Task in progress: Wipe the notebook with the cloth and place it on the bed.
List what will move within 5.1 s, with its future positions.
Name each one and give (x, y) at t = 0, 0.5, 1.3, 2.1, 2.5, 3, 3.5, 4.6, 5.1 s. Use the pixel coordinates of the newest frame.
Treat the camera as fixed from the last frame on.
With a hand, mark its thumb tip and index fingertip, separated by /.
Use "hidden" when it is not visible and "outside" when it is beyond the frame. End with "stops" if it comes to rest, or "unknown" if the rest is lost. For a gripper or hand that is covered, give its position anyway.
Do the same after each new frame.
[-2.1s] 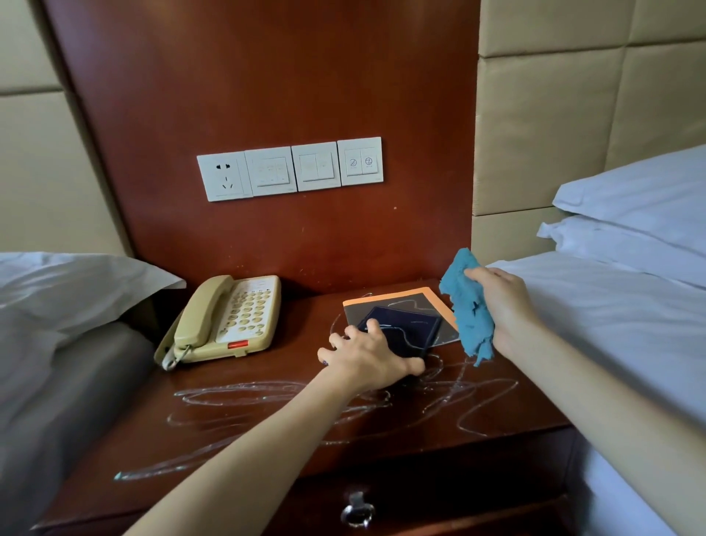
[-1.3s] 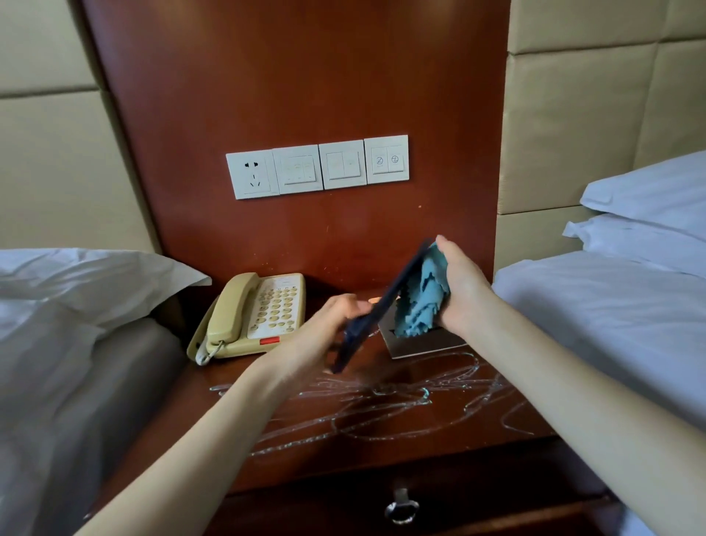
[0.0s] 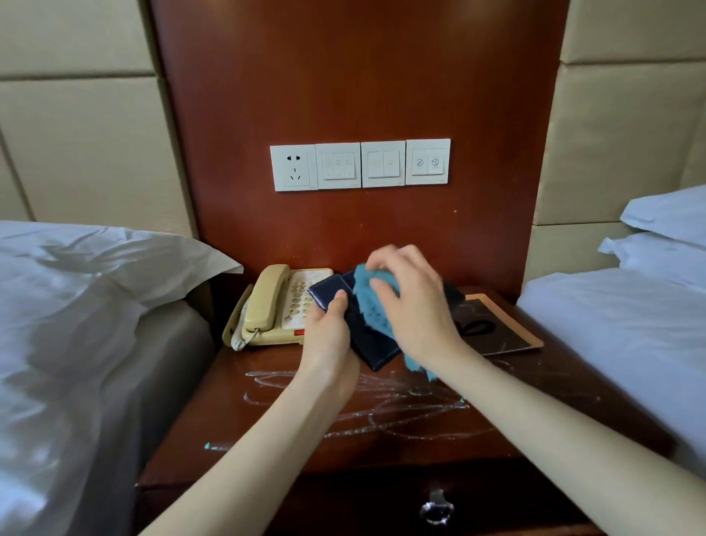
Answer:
dark blue clipboard: (370, 332) (364, 322) (346, 286) (355, 320) (325, 276) (340, 273) (339, 290) (129, 297) outside
light blue cloth: (378, 304) (389, 286) (345, 321) (389, 295) (348, 335) (374, 344) (413, 336) (331, 329) (122, 340)
left hand: (344, 291)/(356, 279) (329, 291)/(336, 276) (297, 289)/(304, 272) (329, 296)/(333, 273) (293, 277)/(295, 257) (308, 259)/(312, 245) (302, 267)/(312, 253) (87, 267)/(102, 260) outside
right hand: (378, 275)/(367, 265) (393, 254)/(371, 230) (352, 326)/(325, 295) (391, 259)/(371, 231) (348, 308)/(323, 276) (380, 308)/(363, 271) (425, 302)/(409, 267) (336, 287)/(321, 263) (125, 288)/(101, 259)

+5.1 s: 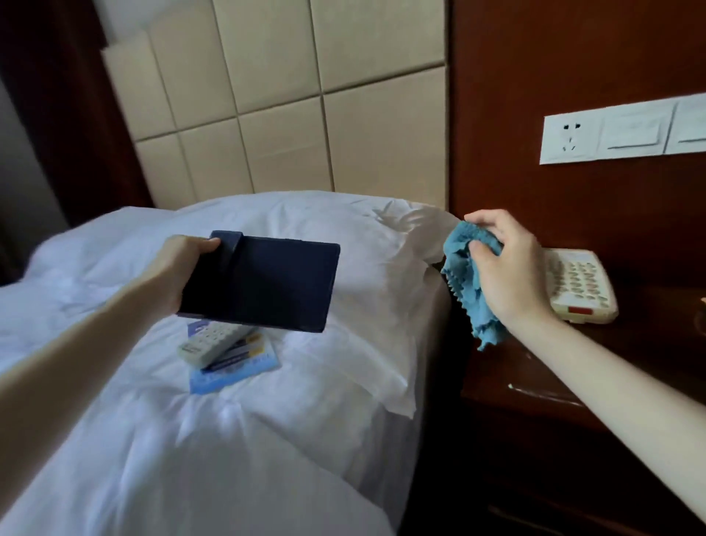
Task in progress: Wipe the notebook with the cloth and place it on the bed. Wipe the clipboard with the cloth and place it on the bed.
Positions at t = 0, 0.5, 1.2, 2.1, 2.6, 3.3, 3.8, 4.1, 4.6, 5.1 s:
dark blue clipboard: (263, 282) (211, 330) (199, 326) hidden hidden hidden hidden hidden hidden hidden
light blue cloth: (469, 282) (421, 295) (501, 288) outside outside outside outside (653, 244) (658, 245) (680, 247)
left hand: (224, 242)/(231, 251) (184, 296)/(172, 303) (331, 224)/(346, 227) outside/(688, 297) outside outside (660, 288)/(666, 271) (593, 299)/(599, 285) (574, 295)/(589, 286) (571, 288)/(582, 281)
right hand: (475, 241)/(464, 217) (423, 254)/(414, 237) (511, 242)/(502, 223) outside outside outside outside (665, 250)/(650, 235) (677, 243)/(652, 233) (699, 248)/(671, 233)

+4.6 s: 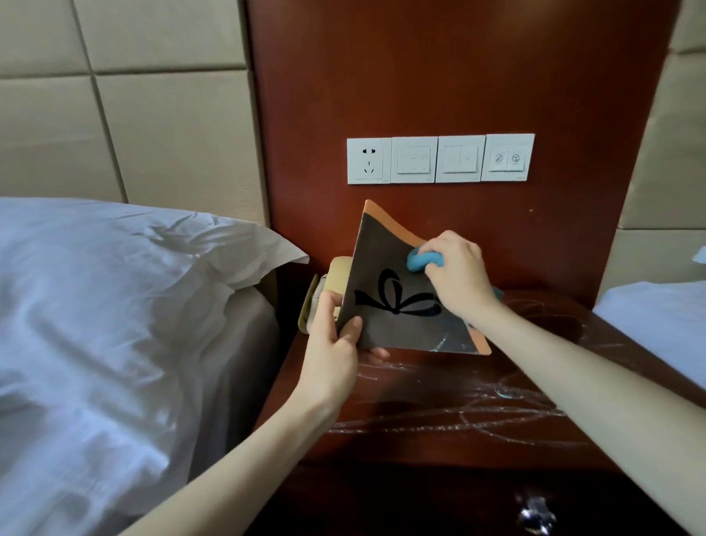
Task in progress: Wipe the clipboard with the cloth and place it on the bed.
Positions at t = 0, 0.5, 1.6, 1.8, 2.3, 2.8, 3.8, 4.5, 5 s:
gray notebook with orange border: (410, 291) (405, 281) (357, 260) (353, 258) (355, 259) (363, 256) (393, 283) (392, 303) (423, 338)
light blue cloth: (425, 261) (439, 262) (402, 328) (423, 319) (426, 318) (500, 312) (485, 353) (494, 301) (390, 328)
left hand: (355, 317)/(363, 308) (353, 310)/(360, 303) (326, 302)/(341, 299) (326, 303)/(342, 296) (328, 303)/(341, 288) (334, 297)/(343, 273) (338, 328)/(354, 287) (327, 284)/(366, 283) (342, 301)/(393, 303)
right hand: (436, 259)/(420, 250) (451, 263)/(433, 250) (404, 323)/(385, 314) (426, 314)/(409, 304) (434, 316)/(416, 304) (492, 276)/(482, 266) (459, 291)/(454, 279) (480, 265)/(476, 258) (376, 301)/(385, 273)

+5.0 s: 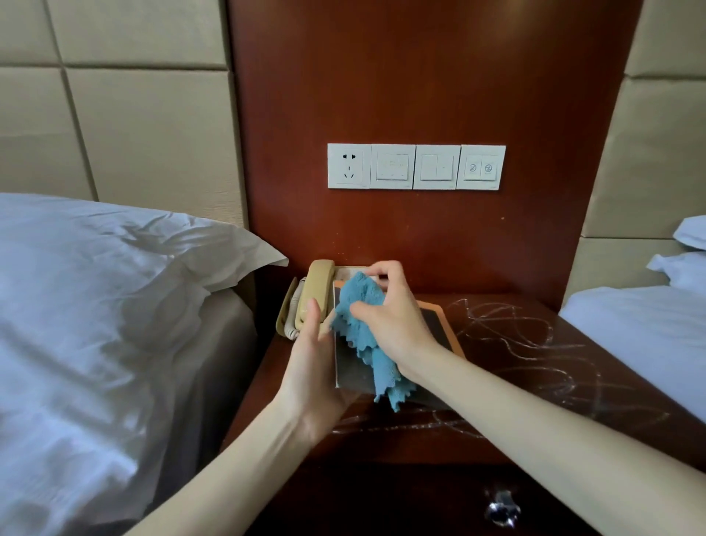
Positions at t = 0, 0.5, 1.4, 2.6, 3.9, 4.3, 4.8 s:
gray notebook with orange border: (399, 340) (368, 310) (341, 284) (345, 293) (342, 285) (352, 292) (373, 304)
light blue cloth: (366, 329) (369, 290) (369, 320) (358, 336) (427, 315) (468, 324) (482, 333)
left hand: (319, 303)/(370, 306) (323, 301)/(358, 288) (295, 287)/(335, 277) (308, 300)/(334, 284) (308, 289)/(329, 275) (313, 299)/(332, 286) (329, 313)/(340, 303)
right hand: (353, 303)/(362, 276) (374, 257)/(358, 247) (370, 291)/(358, 257) (376, 362)/(340, 331) (435, 323)/(412, 293) (460, 280)/(454, 258) (460, 298)/(450, 289)

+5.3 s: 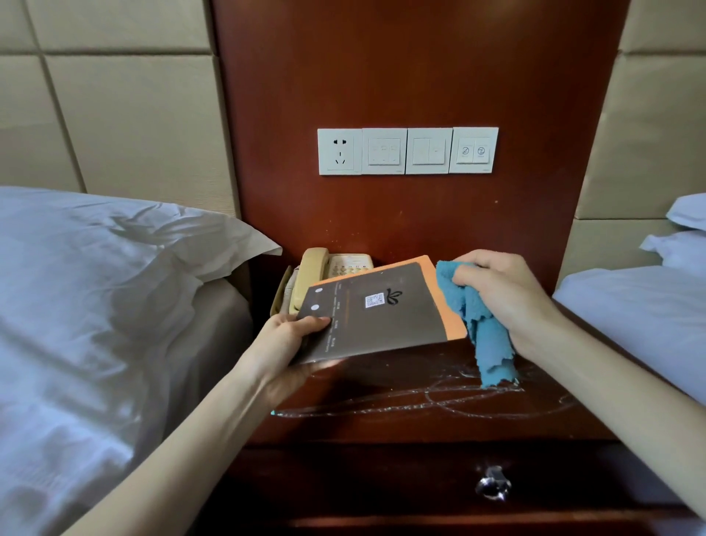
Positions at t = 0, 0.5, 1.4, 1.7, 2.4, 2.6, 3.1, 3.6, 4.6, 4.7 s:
gray notebook with orange border: (377, 309) (395, 316) (395, 350) (377, 313) (379, 313) (371, 303) (313, 252) (215, 219) outside outside
light blue cloth: (478, 320) (351, 277) (347, 270) (419, 312) (399, 291) (430, 336) (397, 317) (389, 313) (130, 332) (129, 334)
left hand: (335, 321)/(341, 318) (361, 317)/(362, 263) (367, 339)/(366, 273) (355, 325)/(353, 253) (357, 328)/(354, 255) (350, 315)/(351, 235) (294, 275)/(286, 209) (170, 236)/(175, 173) outside outside
right hand: (453, 280)/(442, 277) (350, 289)/(353, 277) (347, 261)/(330, 235) (414, 274)/(389, 266) (398, 253)/(377, 243) (410, 279)/(387, 285) (400, 293)/(392, 257) (395, 288)/(381, 277) (146, 296)/(119, 282) (145, 298)/(117, 285)

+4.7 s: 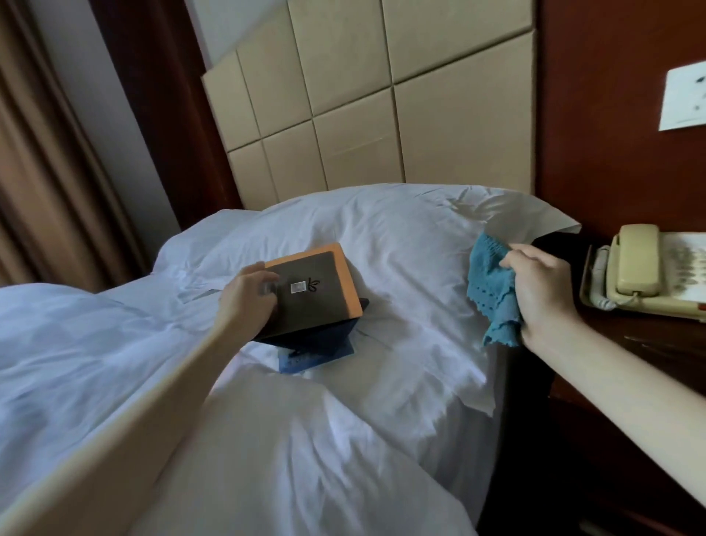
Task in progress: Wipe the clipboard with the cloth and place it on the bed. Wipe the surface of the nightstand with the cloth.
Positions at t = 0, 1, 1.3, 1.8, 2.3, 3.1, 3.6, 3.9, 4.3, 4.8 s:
light blue cloth: (493, 288) outside hidden outside outside outside outside outside outside outside
left hand: (266, 295)/(278, 281) outside outside outside (598, 339)/(597, 319) (585, 349)/(585, 329) (580, 350)/(595, 335) (578, 355)/(614, 343) (586, 356)/(618, 342) (591, 360)/(623, 345)
right hand: (503, 262)/(492, 249) outside unknown

